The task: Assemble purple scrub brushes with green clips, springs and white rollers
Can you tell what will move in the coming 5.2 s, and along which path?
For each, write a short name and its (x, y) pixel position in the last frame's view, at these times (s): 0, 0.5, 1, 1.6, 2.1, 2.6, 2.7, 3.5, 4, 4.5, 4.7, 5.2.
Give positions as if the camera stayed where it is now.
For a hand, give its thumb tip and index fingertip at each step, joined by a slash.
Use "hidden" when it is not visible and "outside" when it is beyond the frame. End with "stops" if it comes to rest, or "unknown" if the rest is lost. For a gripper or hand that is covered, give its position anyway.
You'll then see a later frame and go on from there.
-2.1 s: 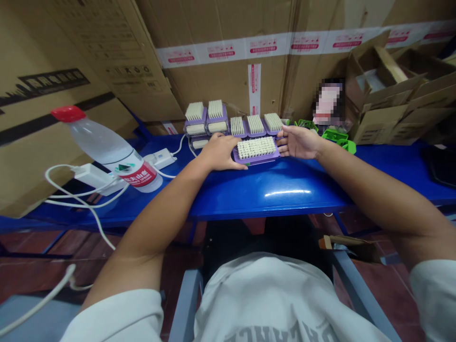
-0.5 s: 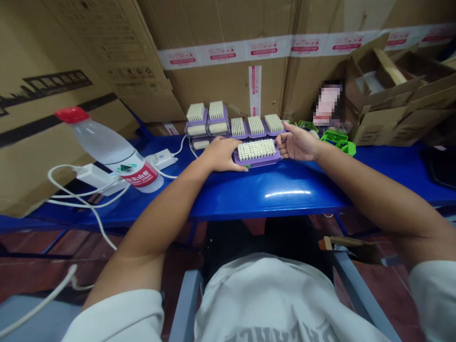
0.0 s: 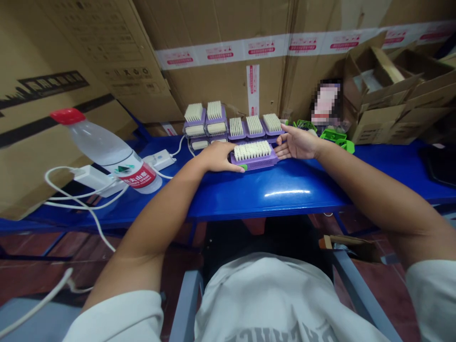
white roller with green ends: hidden hidden (313, 137) (313, 137) hidden hidden hidden (300, 138) (298, 151) (300, 154) (290, 157) (281, 159)
right hand: (276, 121)/(279, 140) (279, 115)/(284, 132) (296, 109)/(300, 111) (299, 127)/(302, 127) (301, 135)/(306, 133) (310, 139)/(315, 133) (310, 138)/(316, 132) (297, 133)/(303, 130) (297, 164)/(292, 152) (300, 169)/(290, 155) (292, 166)/(281, 146) (285, 170)/(274, 154)

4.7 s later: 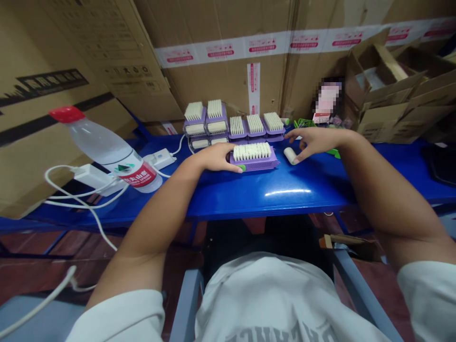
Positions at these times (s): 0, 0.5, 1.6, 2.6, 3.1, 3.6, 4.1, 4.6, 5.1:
white roller with green ends: (291, 156) (281, 158) (281, 157) (291, 157) (311, 156) (284, 156) (280, 158) stops
right hand: (293, 165)/(281, 145) (286, 169)/(275, 153) (282, 167)/(280, 156) (293, 150)/(292, 143) (297, 157)/(314, 152) (290, 153)/(305, 144) (274, 158)/(281, 150) (278, 162)/(278, 154) (272, 160)/(281, 151)

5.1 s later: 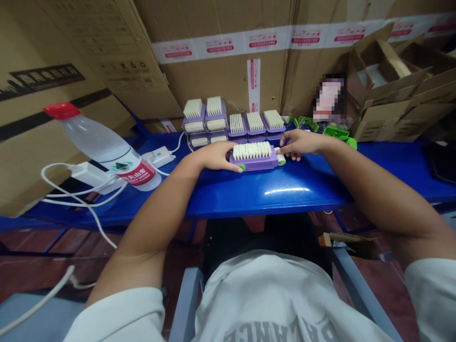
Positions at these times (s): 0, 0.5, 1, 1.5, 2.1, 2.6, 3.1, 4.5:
white roller with green ends: (281, 157) (309, 154) (291, 155) (280, 156) (283, 156) (312, 153) (299, 155) (297, 156)
left hand: (242, 173)/(242, 155) (242, 173)/(241, 155) (241, 173)/(241, 155) (241, 173)/(242, 154) (242, 158)/(245, 137) (243, 158)/(245, 137) stops
right hand: (271, 158)/(281, 149) (303, 158)/(316, 151) (284, 150)/(303, 146) (280, 156)/(295, 151) (280, 156)/(298, 151) (313, 149)/(320, 150) (291, 149)/(314, 149) (283, 157)/(305, 155)

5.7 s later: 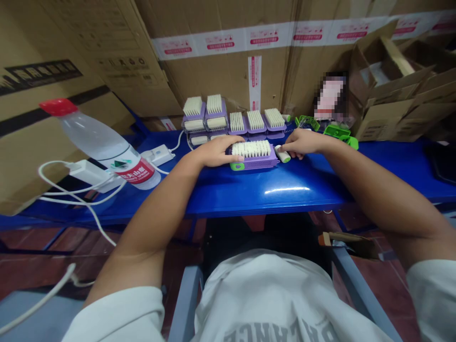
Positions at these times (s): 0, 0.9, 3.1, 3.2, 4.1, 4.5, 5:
white roller with green ends: (283, 154) (297, 154) (323, 153) (323, 153) (289, 155) (281, 155) (281, 155)
right hand: (274, 152)/(290, 157) (310, 144)/(321, 151) (322, 148)/(331, 153) (321, 147)/(330, 152) (313, 144)/(322, 152) (312, 146)/(321, 153) (277, 149)/(293, 151)

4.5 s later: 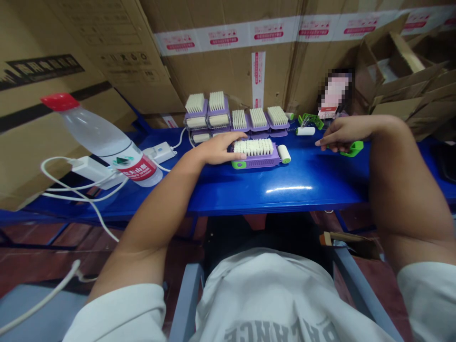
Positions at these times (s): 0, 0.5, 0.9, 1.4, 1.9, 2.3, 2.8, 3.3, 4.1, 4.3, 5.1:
white roller with green ends: (284, 154) (284, 154) (287, 154) (321, 151) (323, 151) (323, 151) (323, 150) (323, 150) (303, 152) (295, 152) (295, 152)
right hand: (315, 145)/(324, 152) (279, 147)/(296, 149) (279, 152)/(294, 155) (316, 144)/(331, 147) (318, 146)/(335, 149) (320, 146)/(331, 151) (320, 145)/(334, 149) (321, 144)/(333, 150) (315, 135)/(320, 143) (313, 138)/(320, 145) (289, 146)/(302, 154)

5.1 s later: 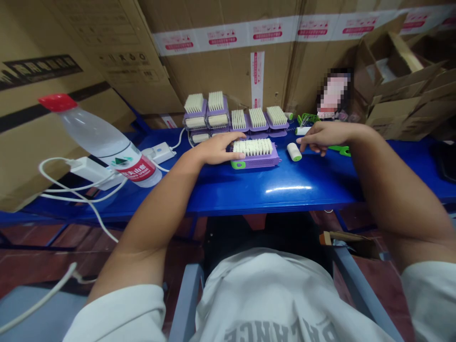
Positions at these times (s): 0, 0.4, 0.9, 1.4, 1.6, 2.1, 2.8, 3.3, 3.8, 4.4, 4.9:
white roller with green ends: (294, 152) (283, 153) (283, 153) (281, 155) (281, 155) (307, 153) (330, 152) (293, 152) (283, 152) stops
left hand: (244, 157)/(247, 138) (245, 157)/(248, 138) (244, 167)/(248, 139) (244, 167)/(247, 139) (245, 166)/(248, 140) (245, 158)/(247, 139) stops
right hand: (288, 146)/(301, 154) (288, 145)/(302, 153) (286, 162)/(284, 152) (283, 159)/(276, 149) (288, 159)/(280, 156) (319, 143)/(326, 148) (319, 140)/(339, 149) (306, 135)/(327, 146) (300, 146)/(311, 146) (281, 164)/(276, 152) (280, 146)/(282, 148)

